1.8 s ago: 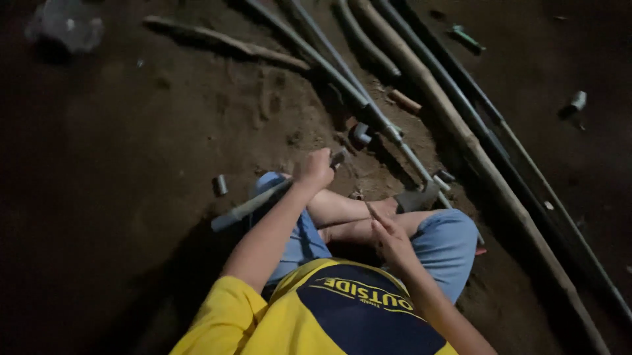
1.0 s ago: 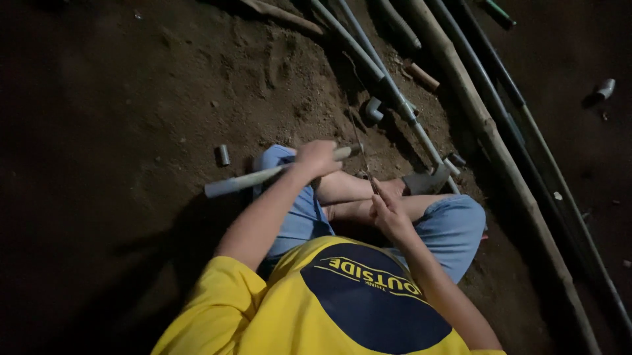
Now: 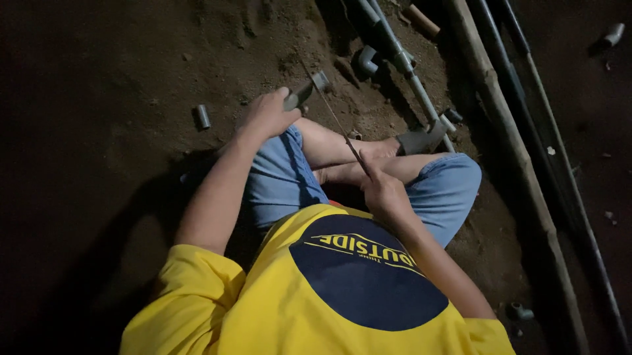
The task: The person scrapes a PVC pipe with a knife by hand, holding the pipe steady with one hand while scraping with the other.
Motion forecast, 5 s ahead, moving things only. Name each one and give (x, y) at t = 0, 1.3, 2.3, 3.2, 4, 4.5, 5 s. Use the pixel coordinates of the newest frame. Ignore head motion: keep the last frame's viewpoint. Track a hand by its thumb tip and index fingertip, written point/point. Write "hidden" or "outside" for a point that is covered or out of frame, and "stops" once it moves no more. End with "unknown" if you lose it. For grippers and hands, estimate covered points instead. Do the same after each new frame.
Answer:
gray PVC pipe with flared end: (293, 100) (235, 129) stops
thin knife blade: (333, 113) (329, 107) (331, 109) (321, 91) (331, 115) (334, 116) (335, 119)
left hand: (299, 111)/(285, 93) (291, 102)/(290, 98) (292, 101)/(291, 95) (292, 102)/(291, 96) stops
right hand: (369, 176)/(363, 148) (357, 171)/(352, 144) (364, 179)/(350, 156) (353, 162)/(347, 134) (371, 186)/(356, 154) (365, 187)/(360, 158) (368, 184)/(361, 156)

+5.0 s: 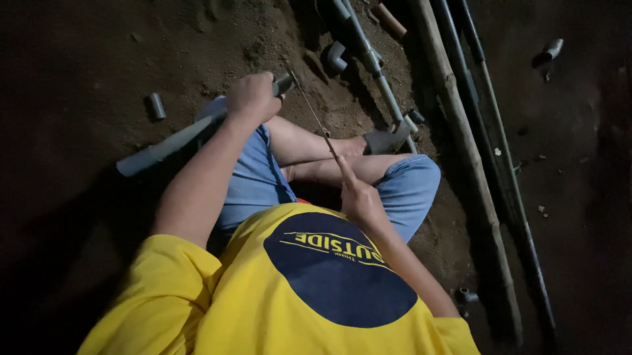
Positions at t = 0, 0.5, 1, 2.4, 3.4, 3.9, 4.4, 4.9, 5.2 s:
thin knife blade: (315, 115) (310, 110) (310, 107) (303, 91) (305, 97) (302, 96) (306, 101) (306, 104) (308, 99)
left hand: (268, 99)/(266, 92) (268, 97)/(266, 91) (268, 97)/(265, 93) (274, 97)/(266, 82) (272, 95)/(264, 78) (269, 93)/(265, 75) stops
right hand: (345, 182)/(340, 154) (347, 180)/(336, 149) (342, 178)/(333, 147) (328, 150)/(320, 115) (327, 156)/(321, 120) (330, 157)/(319, 127) (329, 160)/(319, 134) (339, 173)/(328, 138) (337, 165)/(328, 139)

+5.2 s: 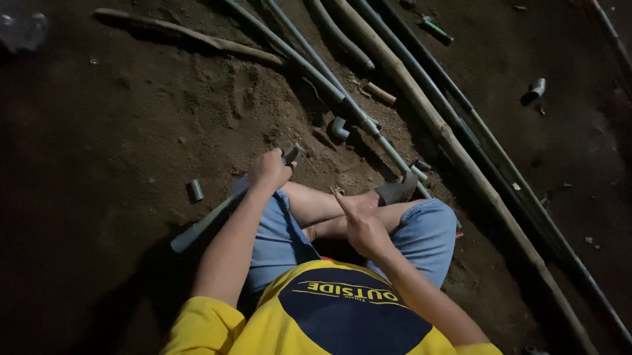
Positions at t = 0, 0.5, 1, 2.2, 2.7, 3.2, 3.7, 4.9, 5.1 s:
thin knife blade: (315, 167) (312, 165) (308, 163) (311, 174) (303, 166) (304, 172) (310, 177) (302, 165) (297, 158)
left hand: (283, 167)/(278, 154) (282, 167)/(279, 159) (281, 168)/(276, 156) (279, 168)/(273, 156) (272, 163)/(270, 155) (275, 159)/(263, 154) (274, 163)/(265, 158) (286, 168)/(274, 163) (287, 168)/(274, 164)
right hand: (351, 219)/(338, 197) (348, 213)/(335, 186) (342, 209)/(330, 184) (345, 222)/(332, 200) (345, 217)/(330, 191) (343, 223)/(330, 199) (345, 226)/(333, 204) (343, 221)/(329, 192) (331, 207)/(319, 177)

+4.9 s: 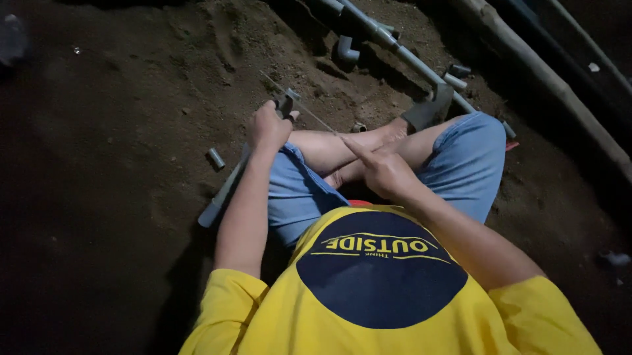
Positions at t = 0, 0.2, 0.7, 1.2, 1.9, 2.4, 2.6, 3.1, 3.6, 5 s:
gray PVC pipe with flared end: (245, 160) (246, 159) (258, 155) (249, 162) (241, 169) (242, 167) (236, 169) stops
thin knife blade: (308, 111) (301, 105) (320, 88) (314, 100) (310, 122) (311, 122) (309, 120) (313, 125) (316, 123) (298, 119)
left hand: (293, 117)/(281, 114) (294, 117)/(281, 115) (298, 120)/(294, 110) (293, 122)/(290, 116) (277, 127)/(275, 120) (280, 130)/(280, 123) (275, 131)/(273, 119) (274, 130)/(270, 117) (275, 130)/(272, 116) (268, 127)/(263, 114)
right hand: (365, 166)/(344, 136) (349, 152)/(329, 121) (375, 142)/(352, 115) (369, 147)/(334, 124) (360, 176)/(335, 150) (356, 164)/(329, 140) (358, 164)/(335, 142) (362, 171)/(341, 146) (370, 175)/(346, 153) (352, 162)/(327, 138)

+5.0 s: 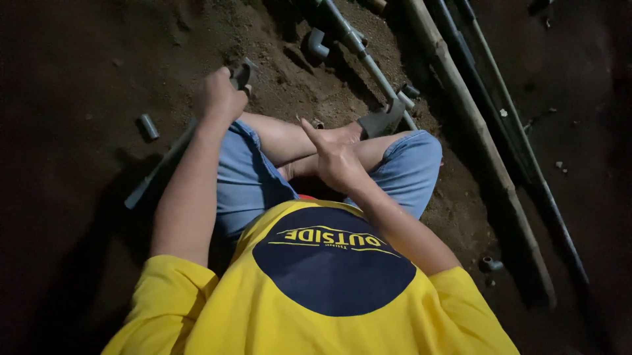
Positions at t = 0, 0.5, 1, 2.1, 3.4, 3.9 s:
gray PVC pipe with flared end: (188, 134) (195, 135) (196, 133) (193, 133) (187, 137) (230, 82)
thin knife blade: (274, 93) (279, 93) (275, 91) (287, 101) (264, 78) (263, 91)
right hand: (321, 149)/(301, 119) (323, 152)/(304, 121) (309, 149)/(297, 108) (328, 154)/(308, 127) (307, 139)/(287, 106) (304, 161)/(288, 103)

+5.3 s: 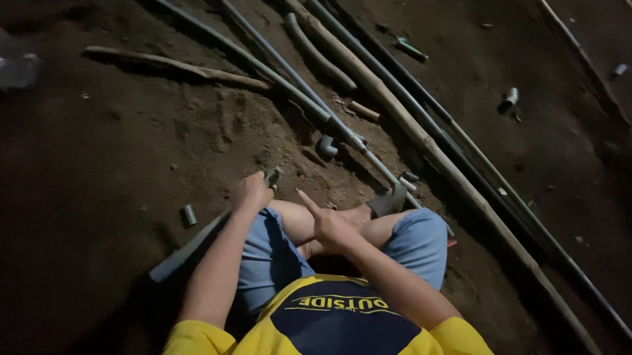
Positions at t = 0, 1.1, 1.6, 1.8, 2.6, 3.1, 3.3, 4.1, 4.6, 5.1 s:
gray PVC pipe with flared end: (215, 224) (227, 216) (220, 227) (213, 223) (215, 223) (219, 224) (212, 223) (216, 223) (219, 221) (221, 224)
thin knife blade: (281, 172) (283, 167) (282, 183) (295, 188) (289, 181) (280, 177) (290, 184) (281, 177) (282, 173) (278, 172)
right hand: (319, 222)/(302, 190) (328, 217)/(303, 186) (319, 231)/(295, 194) (329, 233)/(311, 210) (332, 233)/(318, 208) (325, 236)/(303, 209) (330, 233)/(309, 210) (321, 221)/(299, 195) stops

